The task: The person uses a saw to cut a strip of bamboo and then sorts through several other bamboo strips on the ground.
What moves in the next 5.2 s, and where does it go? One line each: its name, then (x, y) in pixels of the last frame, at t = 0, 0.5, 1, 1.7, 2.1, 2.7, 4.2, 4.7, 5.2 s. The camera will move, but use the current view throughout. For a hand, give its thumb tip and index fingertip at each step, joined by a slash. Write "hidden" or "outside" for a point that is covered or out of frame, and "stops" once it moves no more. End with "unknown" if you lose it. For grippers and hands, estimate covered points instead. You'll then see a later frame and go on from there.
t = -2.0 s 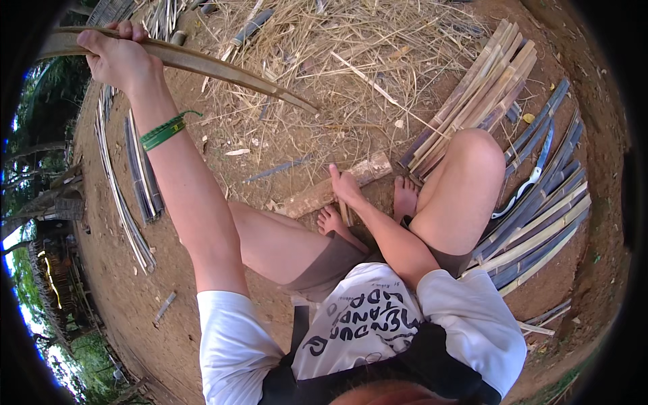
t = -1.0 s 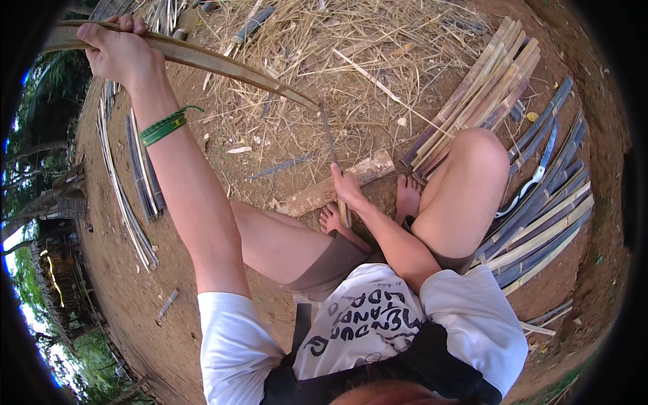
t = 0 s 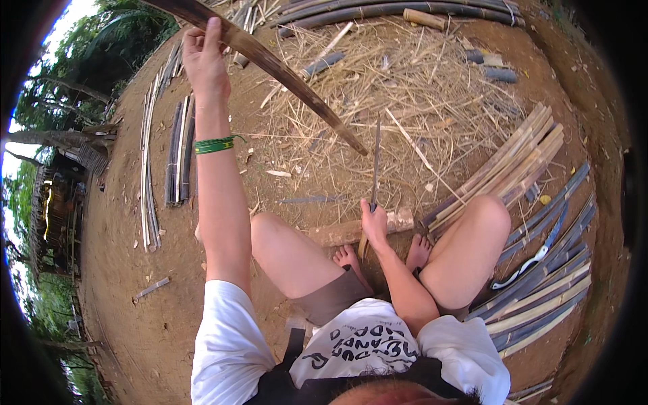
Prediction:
dark-backed bamboo strip: (278, 71) (301, 43) (320, 42) (320, 59) (324, 76) (330, 89) (310, 88) (267, 125) (411, 45)
machete with wooden handle: (376, 177) (339, 111) (329, 90) (326, 100) (318, 112) (328, 123) (368, 189) (362, 173) (368, 166)
left hand: (212, 25)/(208, 31) outside/(265, 3) (298, 14)/(295, 3) (298, 44)/(297, 32) (294, 55)/(290, 42) (302, 80)/(288, 50) (244, 43)/(241, 37) (84, 137)/(111, 119) (85, 173)/(113, 145)
right hand: (363, 200)/(364, 218) (348, 162)/(335, 183) (350, 151)/(345, 172) (363, 166)/(361, 189) (362, 178)/(359, 196) (365, 190)/(361, 205) (369, 210)/(372, 222) (347, 196)/(357, 196) (315, 79)/(302, 96)

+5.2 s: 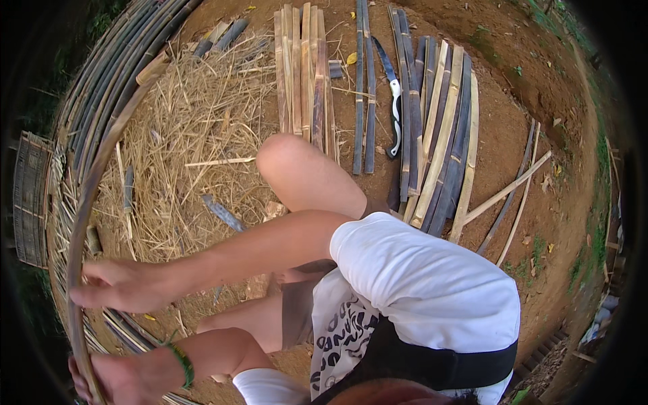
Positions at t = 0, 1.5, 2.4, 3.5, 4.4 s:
dark-backed bamboo strip: (93, 177) (383, 77) (343, 75) (333, 94) (318, 87)
right hand: (83, 285)/(98, 286) (371, 129)/(376, 126) (345, 127)/(354, 125) (347, 148)/(349, 145) (319, 155)/(329, 142)

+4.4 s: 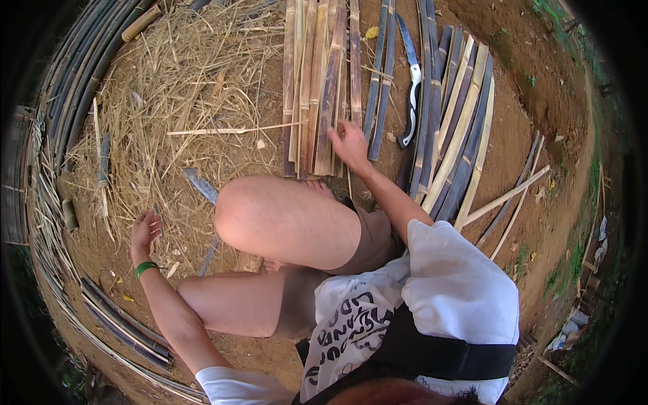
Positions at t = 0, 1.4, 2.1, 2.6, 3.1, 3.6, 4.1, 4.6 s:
light brown bamboo strip: hidden hidden hidden hidden (348, 36) (348, 36) (336, 47) (343, 57)
short pale bamboo strip: hidden hidden (326, 84) (326, 80) (323, 81) (340, 80) (324, 85) (324, 85)
right hand: (330, 133)/(343, 120) (333, 129)/(341, 115) (313, 137)/(319, 128) (314, 134)/(321, 120) (314, 127)/(323, 115) (327, 109)/(331, 108) (325, 107)/(322, 108) (336, 125)/(350, 110)

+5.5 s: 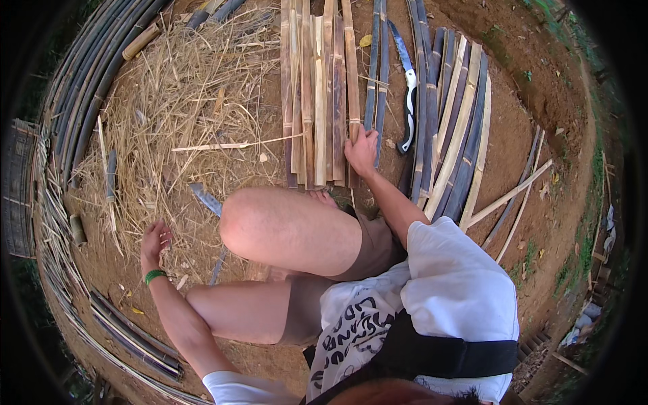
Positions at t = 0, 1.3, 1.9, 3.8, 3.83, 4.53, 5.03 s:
machete with wooden handle: (210, 201) (210, 201) (210, 201) (233, 206) (232, 208) (184, 203) (165, 346)
tan bamboo strip: hidden hidden (331, 82) (165, 303) (161, 306) (119, 388) (161, 377)
light brown bamboo strip: (352, 76) (330, 54) stops
short pale bamboo strip: (321, 98) (308, 100) (314, 101) hidden hidden hidden hidden
left hand: (161, 220)/(163, 222) (160, 218)/(162, 218) (160, 220)/(162, 220) (198, 324)/(172, 312) (196, 324)/(168, 315) unknown
right hand: (351, 139)/(363, 123) (313, 146)/(328, 129) (330, 121)/(338, 117) (247, 240)/(254, 233) (244, 240)/(251, 238) (216, 253)/(217, 240) (229, 342)/(230, 327)

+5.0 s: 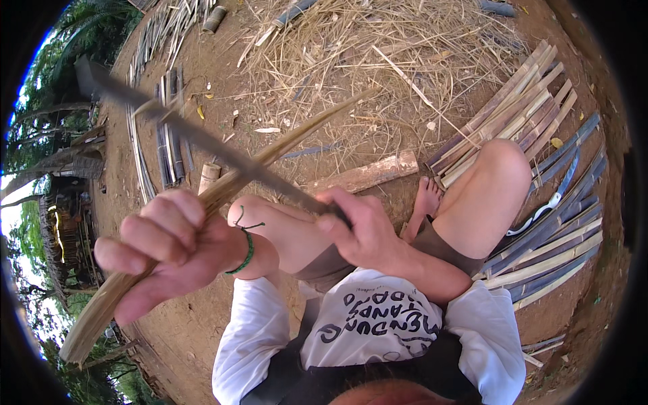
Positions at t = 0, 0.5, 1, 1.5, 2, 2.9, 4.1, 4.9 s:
machete with wooden handle: (228, 155) (227, 173) (240, 169) (304, 153) (323, 133) (372, 139) (212, 168) (233, 162)
tan bamboo strip: (243, 174) (257, 174) (263, 173) (260, 164) (261, 165) (222, 102) (189, 196) (189, 225)
left hand: (135, 335)/(143, 272) (152, 356)/(161, 290) (150, 357)/(162, 297) (138, 335)/(157, 294) (142, 335)/(165, 296) (57, 201)/(82, 156) (106, 380)/(71, 302) (122, 401)/(93, 322)
right hand: (321, 213)/(325, 202) (321, 223)/(331, 215) (333, 204)/(345, 205) (341, 193)/(351, 201) (354, 171)/(358, 180) (374, 138)/(377, 158) (295, 240)/(305, 226) (305, 234)/(323, 226)

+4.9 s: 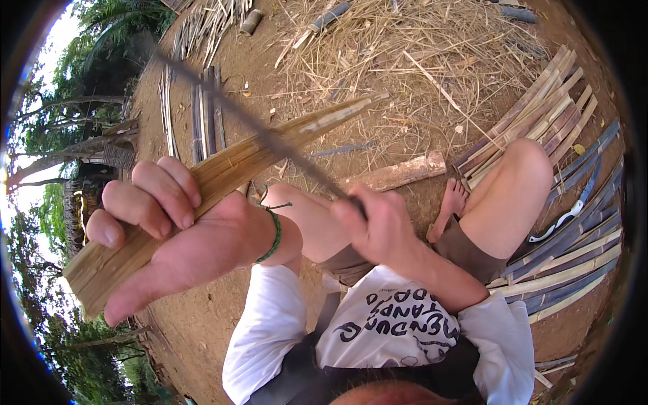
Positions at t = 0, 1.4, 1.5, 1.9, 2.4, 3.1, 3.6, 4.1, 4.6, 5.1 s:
machete with wooden handle: (273, 142) (371, 126) (374, 137) (345, 126) (338, 136) (356, 141) (360, 130) (364, 120) hidden hidden
tan bamboo strip: (238, 164) (265, 142) (270, 147) (265, 144) (264, 139) (271, 143) (269, 144) (269, 132) (262, 125) (251, 129)
left hand: (120, 333)/(123, 232) (106, 322)/(127, 226) (117, 332)/(134, 233) (111, 316)/(131, 231) (85, 303)/(127, 220) (112, 324)/(126, 238) (116, 322)/(111, 232) (100, 301)/(110, 210) (83, 284)/(111, 188) (93, 282)/(98, 198)
right hand: (336, 206)/(352, 203) (388, 170)/(396, 183) (385, 173)/(392, 187) (372, 173)/(379, 189) (377, 176)/(382, 183) (382, 179)/(388, 190) (388, 170)/(391, 184) (383, 156)/(389, 177) (393, 154)/(394, 173) (389, 158)/(392, 178)

